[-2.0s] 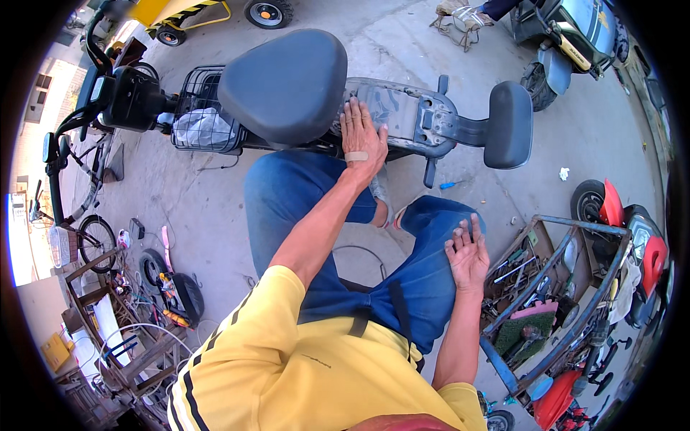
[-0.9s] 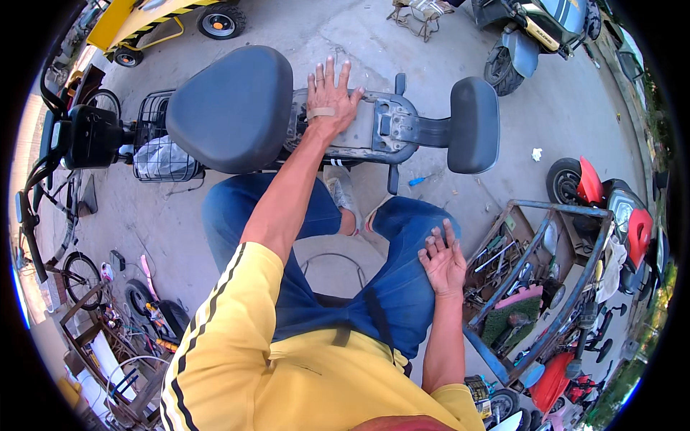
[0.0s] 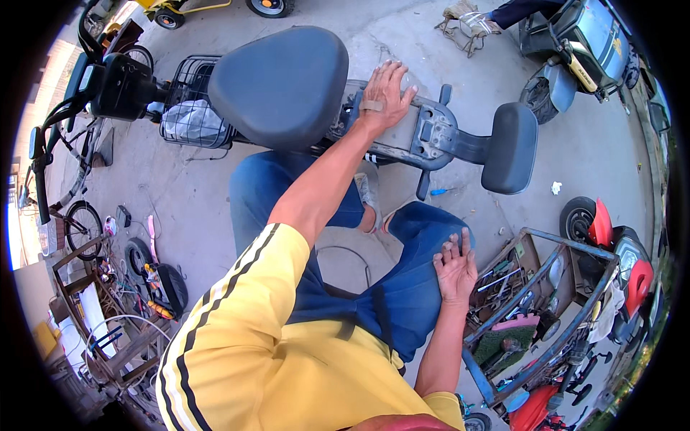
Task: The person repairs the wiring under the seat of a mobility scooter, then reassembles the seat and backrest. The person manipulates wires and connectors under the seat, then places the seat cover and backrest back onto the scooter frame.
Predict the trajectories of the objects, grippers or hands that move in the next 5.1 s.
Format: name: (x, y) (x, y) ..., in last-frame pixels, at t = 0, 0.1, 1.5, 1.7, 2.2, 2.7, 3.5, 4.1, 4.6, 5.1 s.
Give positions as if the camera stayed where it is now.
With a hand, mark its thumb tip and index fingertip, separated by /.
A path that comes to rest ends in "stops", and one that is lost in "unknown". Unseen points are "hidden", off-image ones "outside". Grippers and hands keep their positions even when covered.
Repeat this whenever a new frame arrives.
left hand: (414, 92)/(404, 69) (411, 91)/(400, 69) (376, 150)/(366, 121) (376, 169)/(373, 143) (387, 243)/(388, 227) (370, 247)/(368, 231) (342, 216)/(344, 217) (327, 239)/(327, 237) (356, 231)/(355, 227) (378, 224)/(373, 220)
right hand: (472, 252)/(464, 230) (472, 251)/(464, 229) (475, 248)/(467, 226) (473, 245)/(465, 223) (443, 233)/(437, 215) (383, 239)/(375, 231) (364, 235)/(360, 229) (332, 106)/(332, 96) (339, 110)/(346, 93) (368, 111)/(363, 96)

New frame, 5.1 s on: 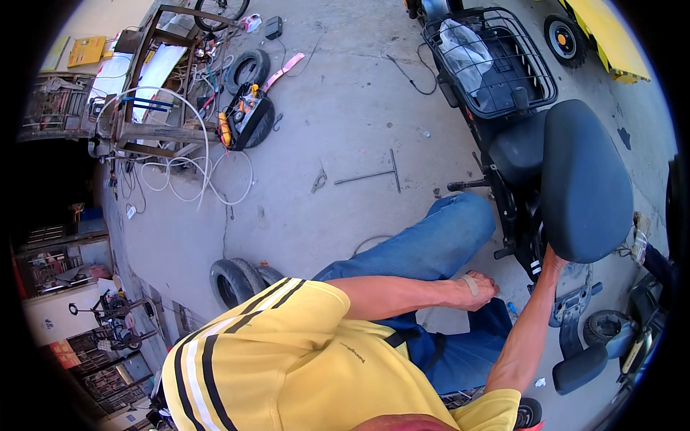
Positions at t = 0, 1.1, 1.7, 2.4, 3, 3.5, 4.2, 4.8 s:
left hand: (485, 302)/(484, 295) (478, 301)/(481, 294) (486, 296)/(486, 289) (469, 262)/(462, 273) (469, 264)/(462, 273) (463, 258)/(457, 266) (464, 263)/(459, 271) (483, 266)/(474, 276)
right hand: (556, 223)/(567, 215) (554, 208)/(564, 205) (559, 231)/(566, 231) (445, 280)/(452, 277) (448, 282)/(457, 276) (435, 276)/(440, 275) (448, 280)/(449, 279) (457, 282)/(461, 278)

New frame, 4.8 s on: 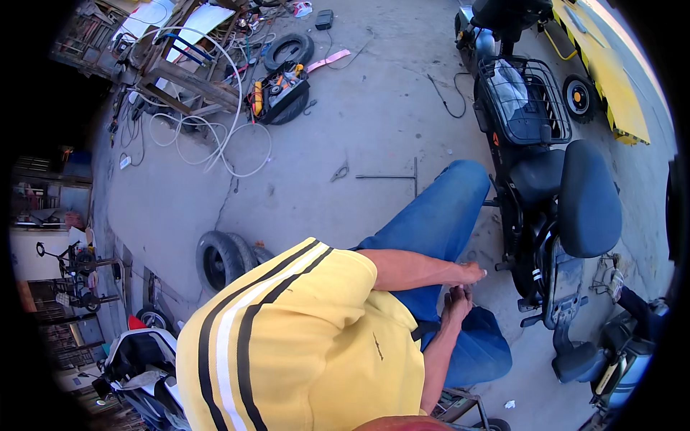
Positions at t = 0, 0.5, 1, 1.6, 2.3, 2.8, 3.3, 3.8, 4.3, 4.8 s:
left hand: (486, 272)/(476, 281) (474, 272)/(467, 279) (464, 278)/(461, 279) (458, 282)/(455, 281) (458, 285)/(458, 285) (465, 278)/(455, 281) stops

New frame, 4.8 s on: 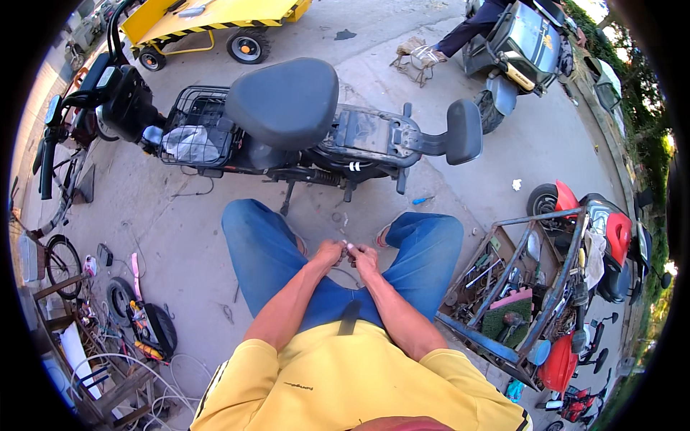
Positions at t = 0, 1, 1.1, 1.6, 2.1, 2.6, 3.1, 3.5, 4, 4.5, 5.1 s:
black padded oblong seat cushion: (266, 154) (266, 154) (266, 154) (266, 154) (266, 154) (260, 146) (252, 146) (254, 169) (291, 213) (385, 191) (424, 161)
left hand: (344, 241)/(344, 251) (341, 244)/(344, 252) (341, 244)/(344, 252) (347, 242)/(347, 250) (338, 216)/(339, 222) (264, 156)/(270, 166) (262, 158)/(268, 167) (252, 191)/(259, 198) (262, 244)/(264, 241) (323, 241)/(310, 214) (332, 219)/(338, 196)
right hand: (347, 245)/(345, 251) (345, 246)/(344, 249) (346, 246)/(345, 248) (350, 245)/(349, 245) (360, 243)/(361, 243) (368, 250)/(370, 249) (367, 251)/(369, 251) (352, 242)/(351, 244) (374, 218)/(370, 219) (413, 181)/(406, 179) (439, 181)/(431, 180)

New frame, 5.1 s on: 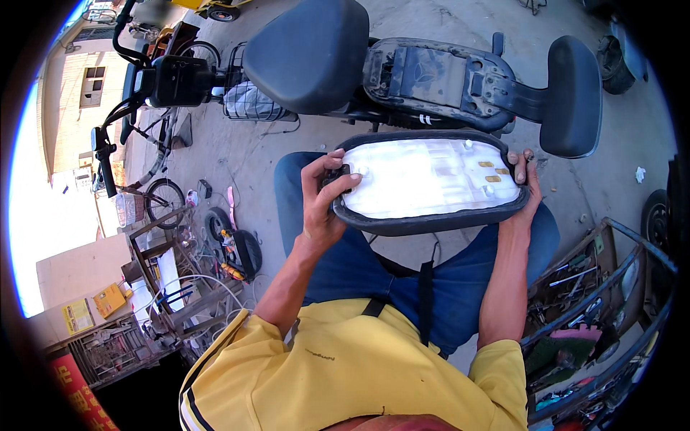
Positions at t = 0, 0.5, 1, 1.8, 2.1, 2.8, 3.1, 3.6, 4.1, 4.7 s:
black padded oblong seat cushion: (429, 181) (441, 194) (447, 197) (455, 206) (445, 200) (435, 131) (434, 82) (431, 71) stops
left hand: (368, 197)/(361, 178) (374, 191)/(368, 174) (376, 182)/(368, 170) (367, 184)/(364, 179) (369, 186)/(357, 174) (374, 115)/(362, 96) (381, 98)/(363, 79) (394, 88)/(364, 71) (388, 84)/(356, 68) (384, 80)/(356, 65)
right hand: (536, 160)/(525, 156) (543, 177)/(534, 169) (551, 187)/(543, 181) (548, 186)/(540, 183) (543, 178)/(534, 176) (528, 179)/(522, 172) (505, 127)/(501, 125) (503, 61)/(510, 63) (440, 42)/(454, 43) (442, 40)/(454, 42)

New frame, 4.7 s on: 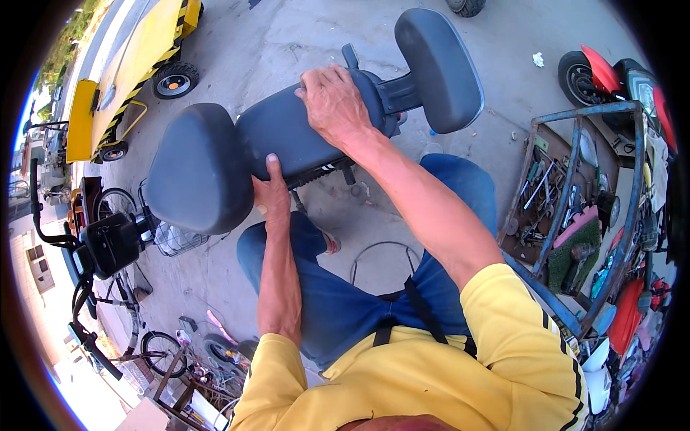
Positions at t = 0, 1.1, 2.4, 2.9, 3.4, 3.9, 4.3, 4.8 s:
black padded oblong seat cushion: (307, 127) (311, 126) (306, 128) (303, 134) (303, 134) (306, 132) (306, 124) (323, 139)
left hand: (273, 156)/(244, 155) (265, 160)/(235, 159) (259, 163)/(244, 162) (336, 208)/(341, 202) (322, 237)/(325, 228) (272, 181)/(261, 176) (254, 156)/(248, 161) (274, 176)/(272, 175)
right hand: (300, 91)/(311, 86) (274, 79)/(286, 77) (277, 75)/(285, 70) (364, 212)/(359, 208) (395, 216)/(387, 217) (394, 180)/(393, 168) (358, 122)/(384, 110) (386, 140)/(400, 135)

